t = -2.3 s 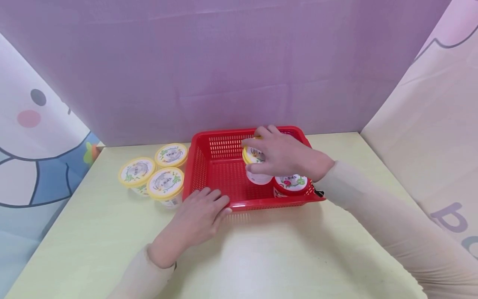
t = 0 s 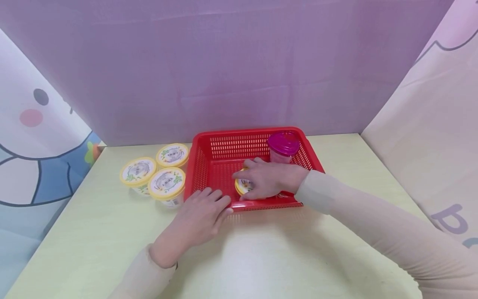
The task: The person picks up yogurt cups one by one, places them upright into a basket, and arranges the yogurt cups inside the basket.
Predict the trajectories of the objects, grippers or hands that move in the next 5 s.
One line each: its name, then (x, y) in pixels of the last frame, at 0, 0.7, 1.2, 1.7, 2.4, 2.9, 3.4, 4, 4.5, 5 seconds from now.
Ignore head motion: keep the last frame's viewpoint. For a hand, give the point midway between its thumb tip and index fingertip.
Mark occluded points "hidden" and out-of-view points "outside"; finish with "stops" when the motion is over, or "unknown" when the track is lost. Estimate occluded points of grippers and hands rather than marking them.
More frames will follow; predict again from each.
left hand: (230, 210) (230, 210) (229, 210) (230, 210) (230, 211) (230, 211) (230, 211) (229, 204) (213, 186) (188, 172)

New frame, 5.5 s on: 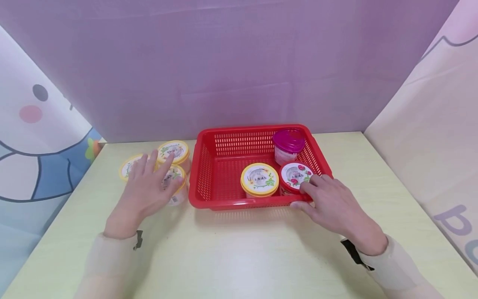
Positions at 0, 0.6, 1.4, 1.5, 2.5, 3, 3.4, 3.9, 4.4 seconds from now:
yogurt cup with yellow lid: (169, 185) (169, 185) (171, 187) (171, 187) (167, 181) (166, 167) (178, 155) (196, 142) hidden
left hand: (177, 167) (186, 174) (190, 178) (189, 179) (178, 173) (180, 156) (189, 145) (207, 133) unknown

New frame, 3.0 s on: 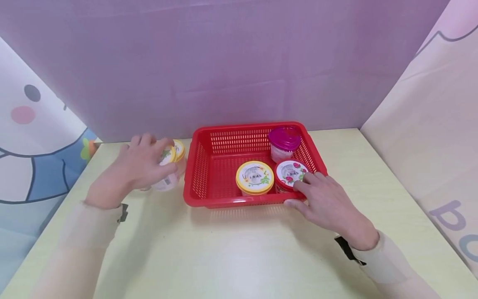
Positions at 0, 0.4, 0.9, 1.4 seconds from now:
yogurt cup with yellow lid: (160, 166) (171, 154) (190, 141) hidden
left hand: (175, 155) (184, 144) (202, 132) unknown

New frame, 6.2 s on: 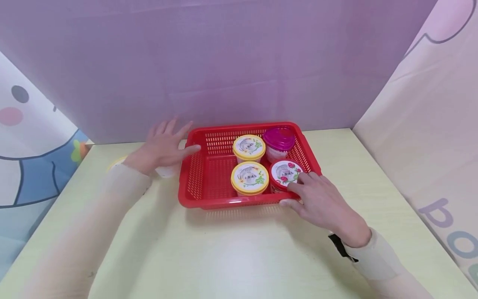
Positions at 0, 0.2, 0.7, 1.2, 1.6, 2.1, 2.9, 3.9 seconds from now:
yogurt cup with yellow lid: (166, 164) (166, 164) (166, 164) (165, 159) (166, 159) (162, 153) (165, 138) (195, 126)
left hand: (193, 135) (183, 136) (174, 141) (180, 149) (178, 153) (173, 143) (177, 127) (210, 116)

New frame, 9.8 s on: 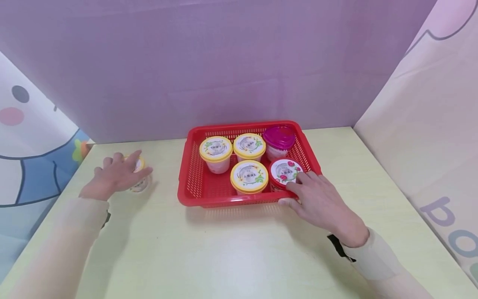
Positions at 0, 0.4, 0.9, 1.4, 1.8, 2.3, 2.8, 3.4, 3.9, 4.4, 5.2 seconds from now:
yogurt cup with yellow lid: (131, 174) (130, 174) (138, 174) (146, 170) (149, 164) (154, 160) (159, 151) (177, 150) (193, 153) (205, 158) (212, 175)
left hand: (143, 160) (143, 162) (150, 162) (159, 160) (162, 157) (167, 152) (170, 144) (189, 142) (206, 148) (221, 154) (225, 173)

